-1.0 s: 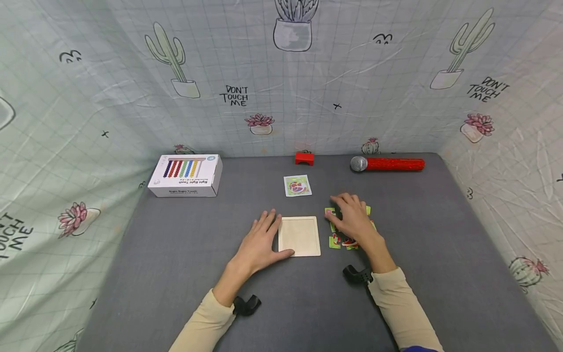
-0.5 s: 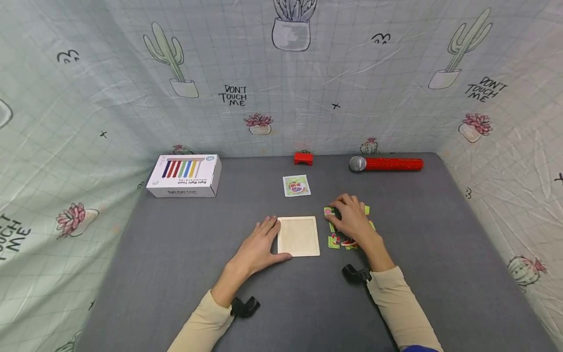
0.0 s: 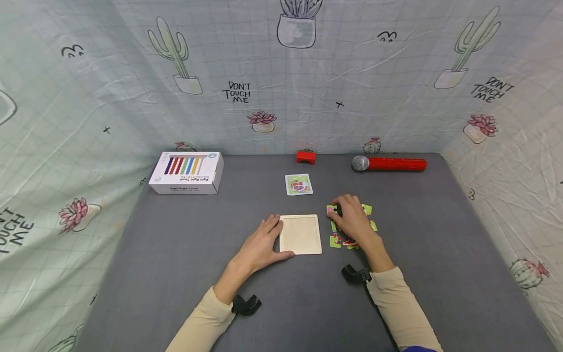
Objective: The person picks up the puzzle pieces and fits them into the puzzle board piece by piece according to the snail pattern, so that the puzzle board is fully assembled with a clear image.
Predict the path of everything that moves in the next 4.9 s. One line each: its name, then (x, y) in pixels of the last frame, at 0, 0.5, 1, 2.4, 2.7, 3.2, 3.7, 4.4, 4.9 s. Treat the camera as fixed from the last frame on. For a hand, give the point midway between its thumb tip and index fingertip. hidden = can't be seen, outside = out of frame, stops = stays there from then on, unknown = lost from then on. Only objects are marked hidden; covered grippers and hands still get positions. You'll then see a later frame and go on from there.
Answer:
green and pink corner puzzle piece: (332, 210) (331, 207) (320, 207) (290, 221) stops
right hand: (328, 209) (327, 204) (317, 204) (290, 220) (290, 223) (289, 223) (299, 220) (322, 212) (337, 207)

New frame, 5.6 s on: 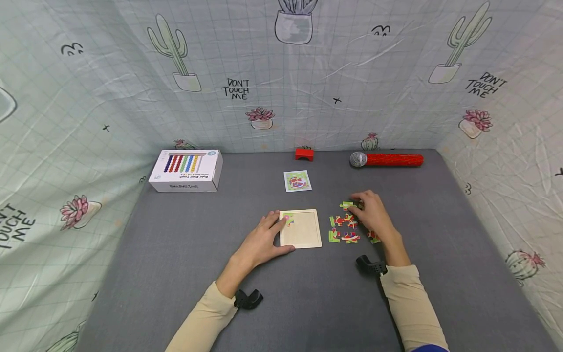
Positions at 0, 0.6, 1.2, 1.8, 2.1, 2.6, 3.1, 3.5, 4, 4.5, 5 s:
mostly green edge puzzle piece: (347, 205) (348, 205) (348, 204) (337, 200) (328, 201) (313, 207) (301, 214) (297, 216) stops
right hand: (349, 203) (350, 206) (351, 203) (340, 199) (330, 199) (315, 205) (304, 212) (299, 214) stops

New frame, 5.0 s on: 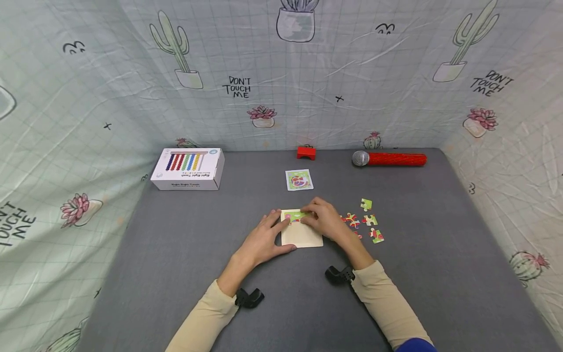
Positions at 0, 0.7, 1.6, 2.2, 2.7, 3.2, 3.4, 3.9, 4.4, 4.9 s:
green corner puzzle piece: (366, 204) (366, 204) (366, 204) (366, 204) (366, 203) (367, 203) (368, 202) (366, 199) (356, 199) (343, 200)
right hand: (299, 217) (311, 210) (338, 204) (359, 200) (366, 204) (367, 205) (368, 203) (366, 197) (356, 197) (343, 199)

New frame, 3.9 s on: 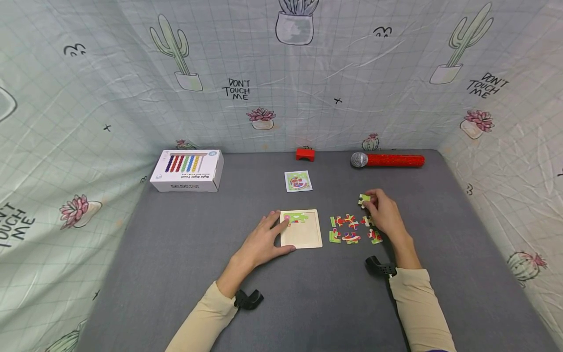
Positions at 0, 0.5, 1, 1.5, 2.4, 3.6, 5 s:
green corner puzzle piece: (364, 199) (355, 199) (342, 201) (325, 206) (312, 215) stops
right hand: (365, 198) (354, 198) (342, 200) (324, 204) (310, 214) (305, 219) (318, 218)

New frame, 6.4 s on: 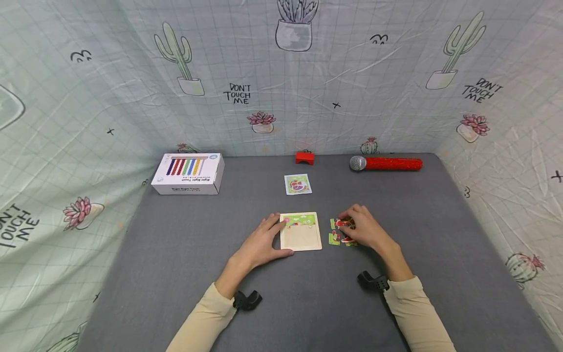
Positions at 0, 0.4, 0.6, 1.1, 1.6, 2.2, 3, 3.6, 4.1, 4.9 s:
green and red edge puzzle piece: (337, 224) (338, 222) (337, 220) (331, 215) (316, 218) (300, 224) (291, 229) stops
right hand: (339, 224) (340, 223) (341, 222) (334, 217) (319, 217) (303, 223) (292, 228) (290, 232) (290, 232) (297, 228)

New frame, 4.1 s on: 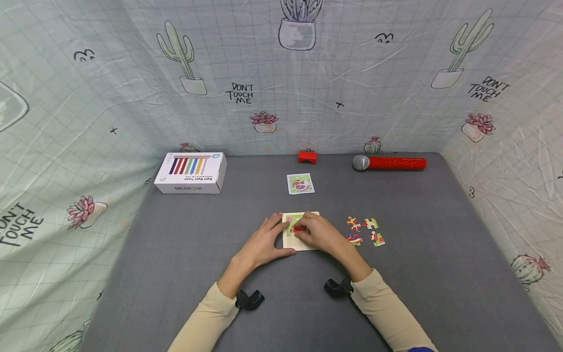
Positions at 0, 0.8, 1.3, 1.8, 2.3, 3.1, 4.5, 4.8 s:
red multicolored center puzzle piece: (354, 224) (354, 224) (354, 224) (354, 224) (354, 224) (354, 222) (340, 213) (330, 216)
right hand: (293, 232) (299, 228) (313, 226) (326, 223) (339, 220) (351, 224) (340, 211) (329, 213)

